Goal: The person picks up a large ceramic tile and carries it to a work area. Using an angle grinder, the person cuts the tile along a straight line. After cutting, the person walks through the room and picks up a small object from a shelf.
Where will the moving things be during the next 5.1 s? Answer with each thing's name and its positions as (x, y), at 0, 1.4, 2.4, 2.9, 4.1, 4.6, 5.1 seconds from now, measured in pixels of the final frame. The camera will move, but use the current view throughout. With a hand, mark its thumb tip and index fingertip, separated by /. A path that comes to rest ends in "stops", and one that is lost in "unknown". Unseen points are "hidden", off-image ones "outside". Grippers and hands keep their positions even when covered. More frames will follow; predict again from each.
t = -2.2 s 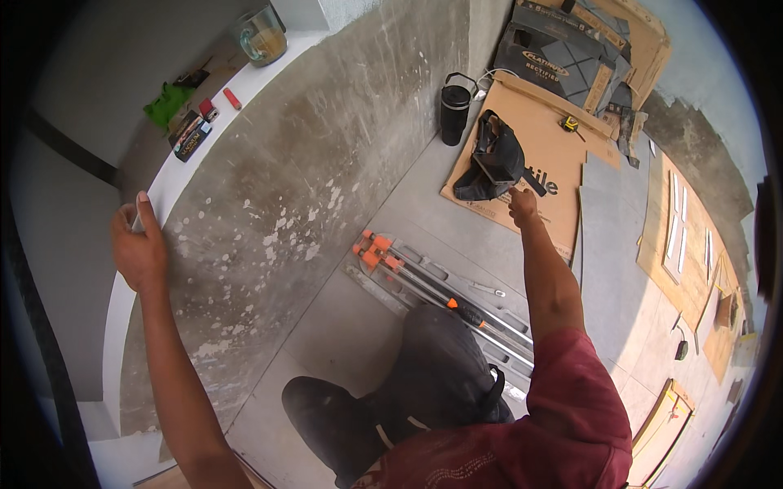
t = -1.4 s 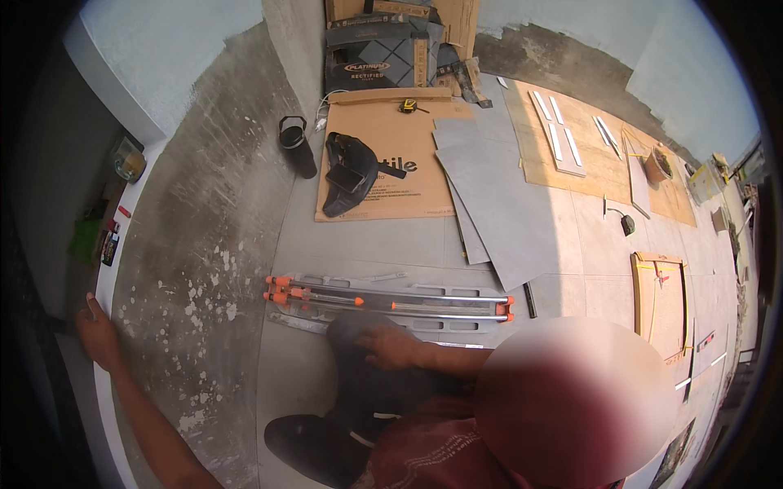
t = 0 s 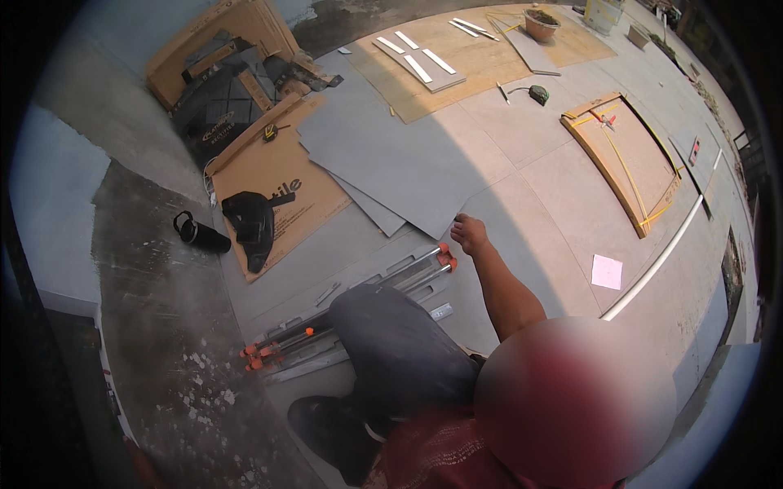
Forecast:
long gray ceramic tile: (391, 171) (337, 178) (311, 161) (313, 149) hidden outside (661, 453)
left hand: (128, 436)/(137, 446) (125, 441)/(134, 453) (124, 435)/(135, 447) (138, 442)/(146, 456) (303, 375)/(302, 375) (635, 320)/(611, 319) (639, 273)/(621, 275)
right hand: (454, 215)/(455, 220) (354, 203)/(347, 211) (311, 162)/(298, 174) (330, 150)/(326, 154) outside outside outside

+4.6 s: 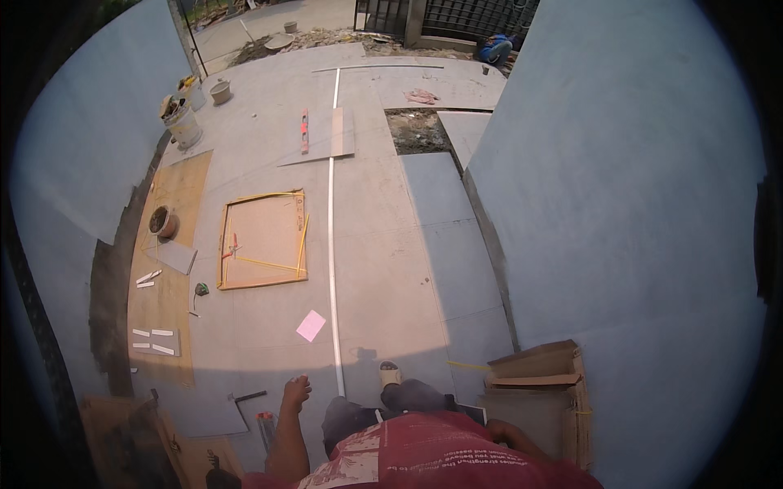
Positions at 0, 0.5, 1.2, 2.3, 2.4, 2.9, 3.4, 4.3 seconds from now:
long gray ceramic tile: (470, 416) (457, 318) (440, 142) (466, 55) (473, 57) (492, 71) (518, 65) (522, 126)
left hand: (304, 377)/(304, 381) (297, 341)/(296, 349) (331, 172)/(329, 180) (419, 70)/(422, 78) (426, 69)/(429, 75) (469, 71)/(467, 75) (500, 73)/(496, 75) (503, 132)/(496, 134)
right hand: (483, 447)/(479, 438) (475, 380)/(475, 375) (453, 200)/(458, 209) (478, 68)/(474, 74) (486, 71)/(481, 76) (530, 125)/(526, 132) (565, 139)/(562, 142) (569, 146)/(568, 150)

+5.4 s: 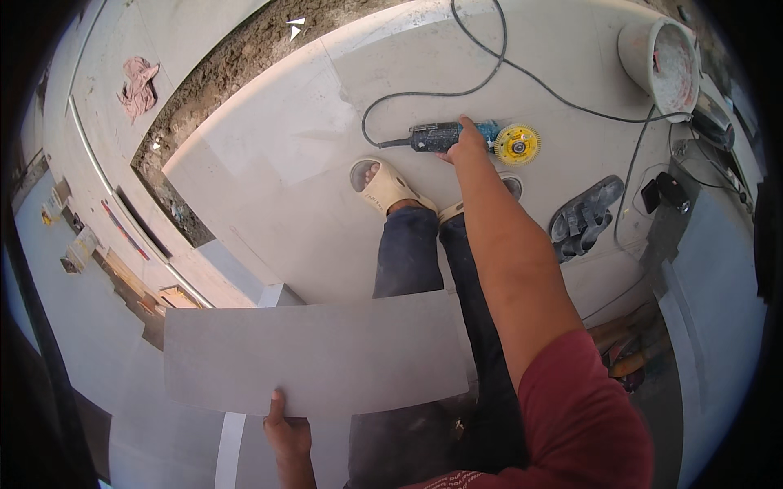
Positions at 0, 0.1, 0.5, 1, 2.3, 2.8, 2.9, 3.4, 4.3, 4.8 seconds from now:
long gray ceramic tile: (313, 358) (310, 344) (297, 271) (349, 134) (328, 85) stops
teal corded angle grinder: (465, 137) (471, 147) (741, 148) outside outside outside outside outside hidden hidden
left hand: (273, 393)/(279, 381) (272, 380)/(278, 368) (294, 306)/(299, 294) (330, 175)/(334, 169) (315, 118)/(331, 135) (457, 51)/(435, 38) (500, 46)/(479, 28) (502, 57)/(489, 49) (467, 69)/(464, 42) (480, 87)/(477, 88)
right hand: (462, 117)/(460, 134) (470, 128)/(471, 136) (728, 182)/(739, 133) (656, 8)/outside outside outside outside outside unknown

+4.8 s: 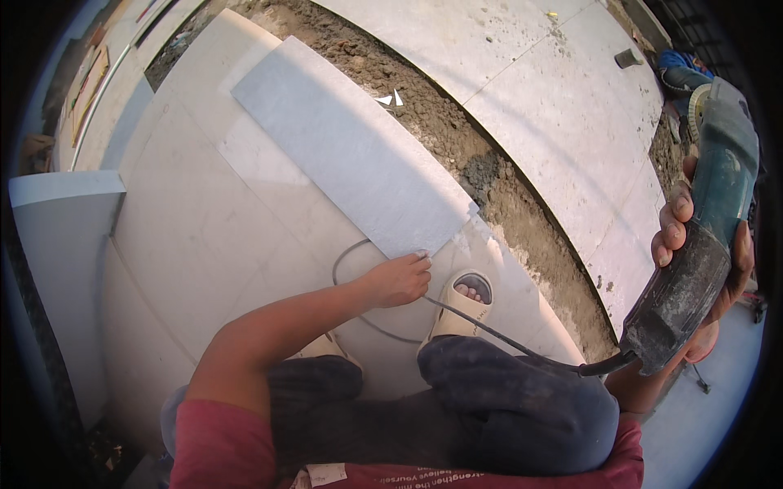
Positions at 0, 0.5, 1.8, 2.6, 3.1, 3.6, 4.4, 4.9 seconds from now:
long gray ceramic tile: (352, 147) (352, 147) (349, 149) (329, 177) stops
teal corded angle grinder: (707, 220) (663, 187) (542, 106) (300, 108) (295, 94) (302, 88) (295, 69) (297, 53)
left hand: (415, 288)/(412, 286) (413, 298)/(410, 294) (349, 184)/(305, 154) (357, 204)/(337, 184) (322, 230)/(303, 199) (343, 168)/(311, 146) (329, 153)/(301, 123) (342, 214)/(299, 155)
right hand: (743, 226)/(688, 156) (698, 167)/(638, 134) (549, 143)/(510, 122) (304, 144)/(322, 129) (299, 135)/(318, 116) (309, 129)/(327, 109) (301, 103)/(319, 85) (298, 80)/(310, 67)

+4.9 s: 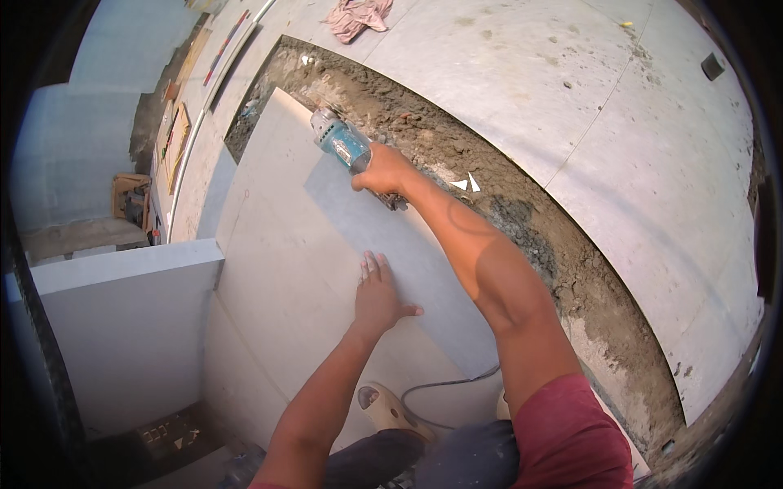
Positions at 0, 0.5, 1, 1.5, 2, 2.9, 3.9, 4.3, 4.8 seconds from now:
teal corded angle grinder: (351, 150) (346, 147) (348, 146) (346, 147) (349, 148) (362, 165) (367, 164) (367, 165) (374, 170)
right hand: (358, 186)/(371, 160) (351, 179)/(366, 160) (353, 179)/(367, 162) (354, 179)/(367, 164) (355, 182)/(370, 168) (370, 198)/(381, 185) (377, 199)/(387, 185) (377, 201)/(389, 185) (382, 206)/(393, 190)

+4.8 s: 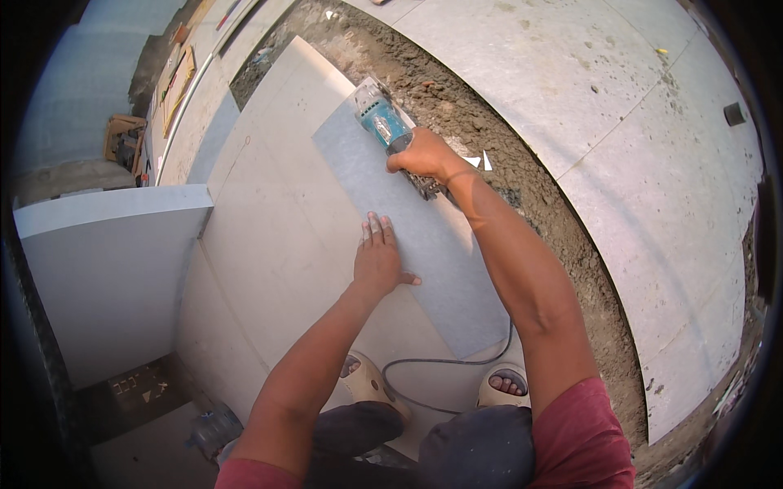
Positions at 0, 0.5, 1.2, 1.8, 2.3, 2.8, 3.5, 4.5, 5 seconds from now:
teal corded angle grinder: (390, 131) (395, 139) (398, 141) (401, 145) (407, 152) (412, 164) (427, 184) (444, 202) (452, 214)
right hand: (394, 168)/(406, 155) (399, 177)/(410, 160) (404, 182)/(414, 162) (407, 185)/(418, 169) (411, 195)/(426, 172) (419, 209)/(433, 183) (432, 229)/(447, 201) (450, 250)/(468, 218) (461, 263)/(476, 234)

